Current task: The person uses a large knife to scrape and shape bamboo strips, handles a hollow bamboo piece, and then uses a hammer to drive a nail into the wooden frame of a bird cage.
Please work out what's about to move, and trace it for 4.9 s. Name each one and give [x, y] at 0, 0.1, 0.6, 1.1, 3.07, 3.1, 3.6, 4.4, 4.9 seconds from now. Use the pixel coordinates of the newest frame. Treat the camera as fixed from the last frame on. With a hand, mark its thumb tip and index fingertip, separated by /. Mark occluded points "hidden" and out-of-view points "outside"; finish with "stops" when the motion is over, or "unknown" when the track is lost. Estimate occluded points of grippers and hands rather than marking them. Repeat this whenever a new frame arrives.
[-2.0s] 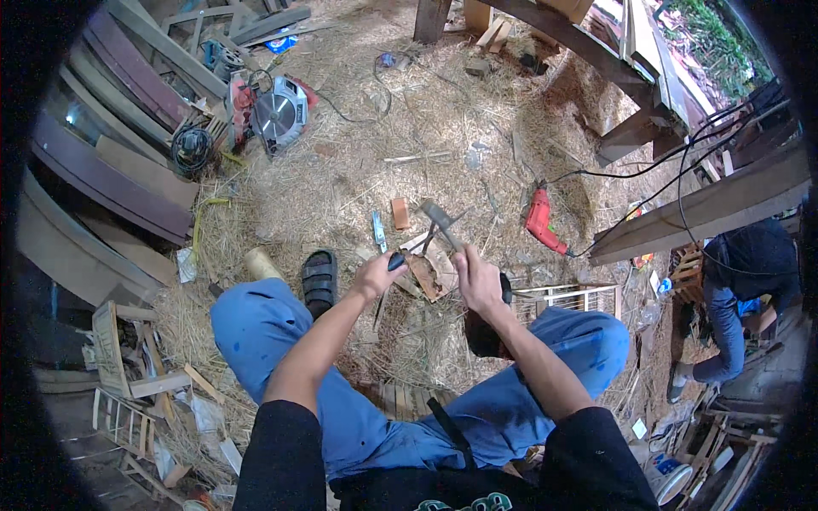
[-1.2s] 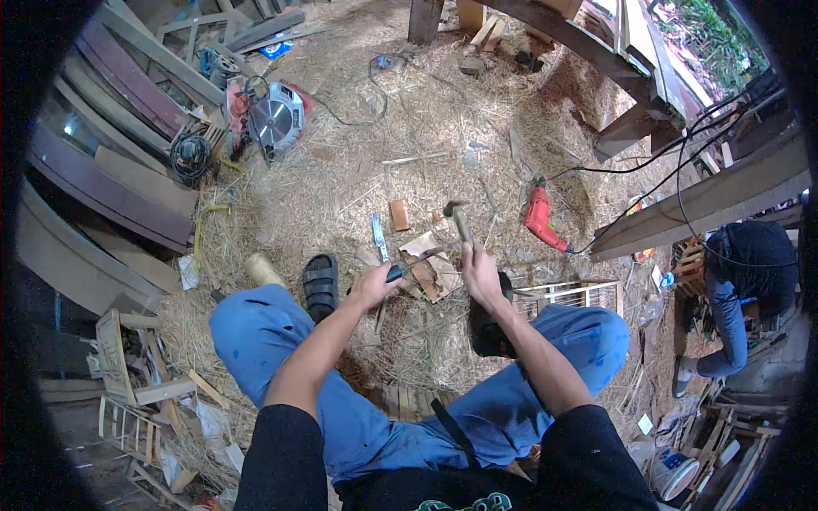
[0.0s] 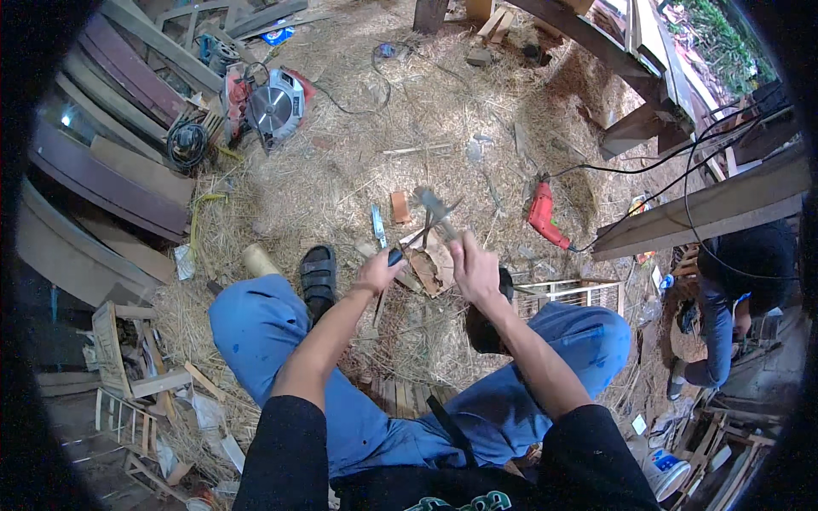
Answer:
claw hammer with wooden handle: [444, 222] [469, 211] [473, 221] [461, 224] [467, 218] [468, 216] [459, 234] [460, 241] [449, 245]
split bamboo strip: [426, 227] [438, 223] [433, 221] [429, 224] [422, 227] [418, 224] [430, 213] [444, 213] [427, 222]
left hand: [408, 263]/[394, 256] [411, 265]/[396, 260] [409, 265]/[395, 261] [405, 267]/[392, 263] [405, 275]/[395, 268] [404, 274]/[394, 268] [408, 267]/[397, 268] [406, 278]/[396, 272] [398, 283]/[389, 279]
right hand: [454, 244]/[462, 243] [466, 235]/[471, 240] [472, 241]/[476, 247] [464, 248]/[469, 250] [469, 242]/[471, 249] [472, 240]/[472, 246] [458, 257]/[461, 258] [468, 258]/[474, 269] [458, 262]/[465, 267]

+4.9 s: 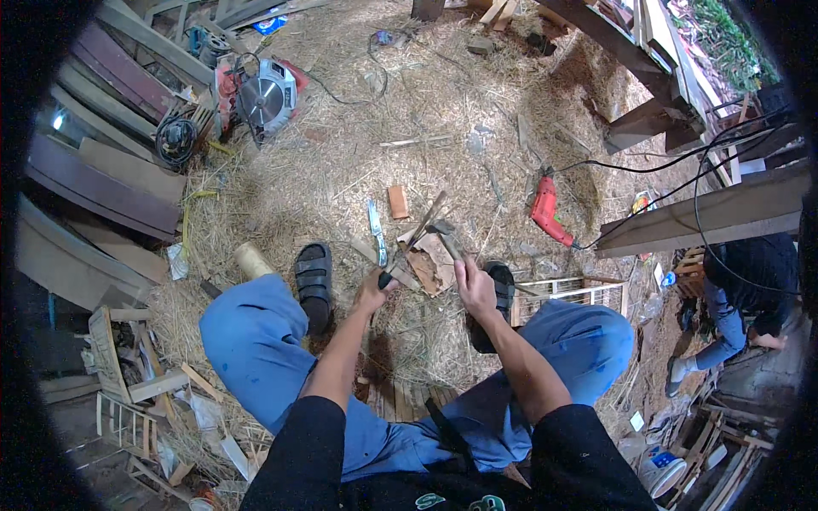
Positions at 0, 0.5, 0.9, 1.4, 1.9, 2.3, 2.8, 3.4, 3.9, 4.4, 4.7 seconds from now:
large knife with black handle: [410, 244] [418, 218] [417, 183] [457, 166] [458, 188] [485, 151] [427, 160] [420, 178] [441, 153] [435, 146] [437, 143]
claw hammer with wooden handle: [450, 245] [467, 219] [458, 212] [455, 229] [452, 250] [448, 271] stops
split bamboo strip: [427, 220] [420, 171] [417, 102] [440, 67] [428, 98] [415, 102] [376, 191] [416, 201] [448, 206] [440, 196] [437, 196]
left hand: [397, 281]/[387, 277] [409, 259]/[399, 262] [407, 222]/[392, 246] [423, 203]/[452, 227] [449, 232]/[448, 225] [441, 224]/[428, 192] [391, 198]/[371, 182] [404, 228]/[380, 223] [425, 211]/[410, 255] [418, 199]/[409, 249] [419, 195]/[408, 246]
right hand: [459, 263]/[466, 268] [471, 246]/[470, 253] [462, 228]/[476, 221] [439, 205]/[423, 221] [447, 217]/[436, 227] [465, 223]/[478, 217] [472, 242]/[487, 224] [479, 246]/[487, 234] [480, 231]/[488, 217] [471, 212]/[485, 199] [470, 207]/[486, 193]

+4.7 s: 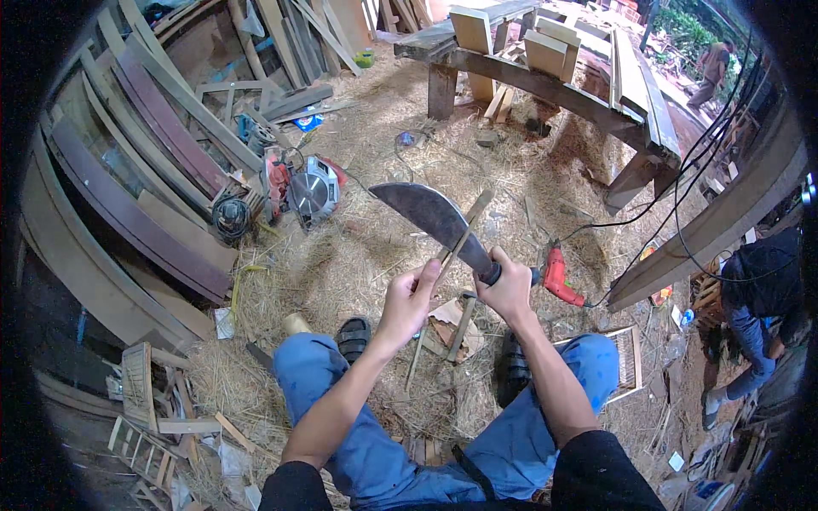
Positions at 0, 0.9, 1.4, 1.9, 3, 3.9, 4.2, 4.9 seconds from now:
large knife with black handle: [447, 227] [491, 174] [535, 183] [559, 189] [419, 246] [481, 241] [435, 300] [445, 284]
split bamboo strip: [446, 262] [428, 231] [455, 245] [460, 257] [451, 245] [444, 272] [461, 267] [443, 266]
left hand: [434, 261]/[429, 299] [429, 250]/[437, 280] [447, 266]/[445, 295] [462, 277]/[460, 297] [452, 277]/[454, 288] [446, 302]/[454, 319] [461, 308]/[464, 322] [445, 302]/[448, 314]
right hand: [476, 273]/[488, 261] [467, 245]/[478, 258] [484, 246]/[486, 250] [500, 242]/[499, 244] [470, 301]/[484, 285] [519, 289]/[534, 283] [485, 316]/[503, 300] [499, 308]/[515, 295]

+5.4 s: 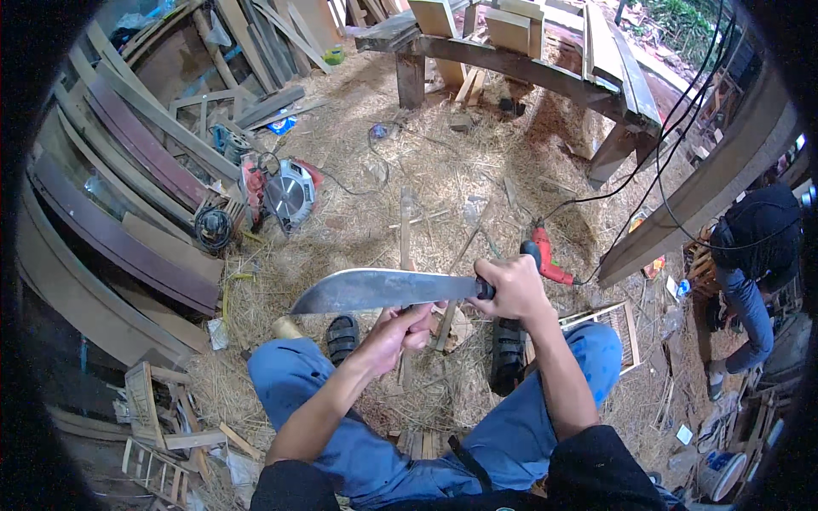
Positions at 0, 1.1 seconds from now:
large knife with black handle: [403, 289] [480, 179]
split bamboo strip: [406, 255] [428, 255]
left hand: [427, 302]/[437, 307] [439, 286]/[451, 290]
right hand: [471, 293]/[485, 276] [463, 237]/[468, 242]

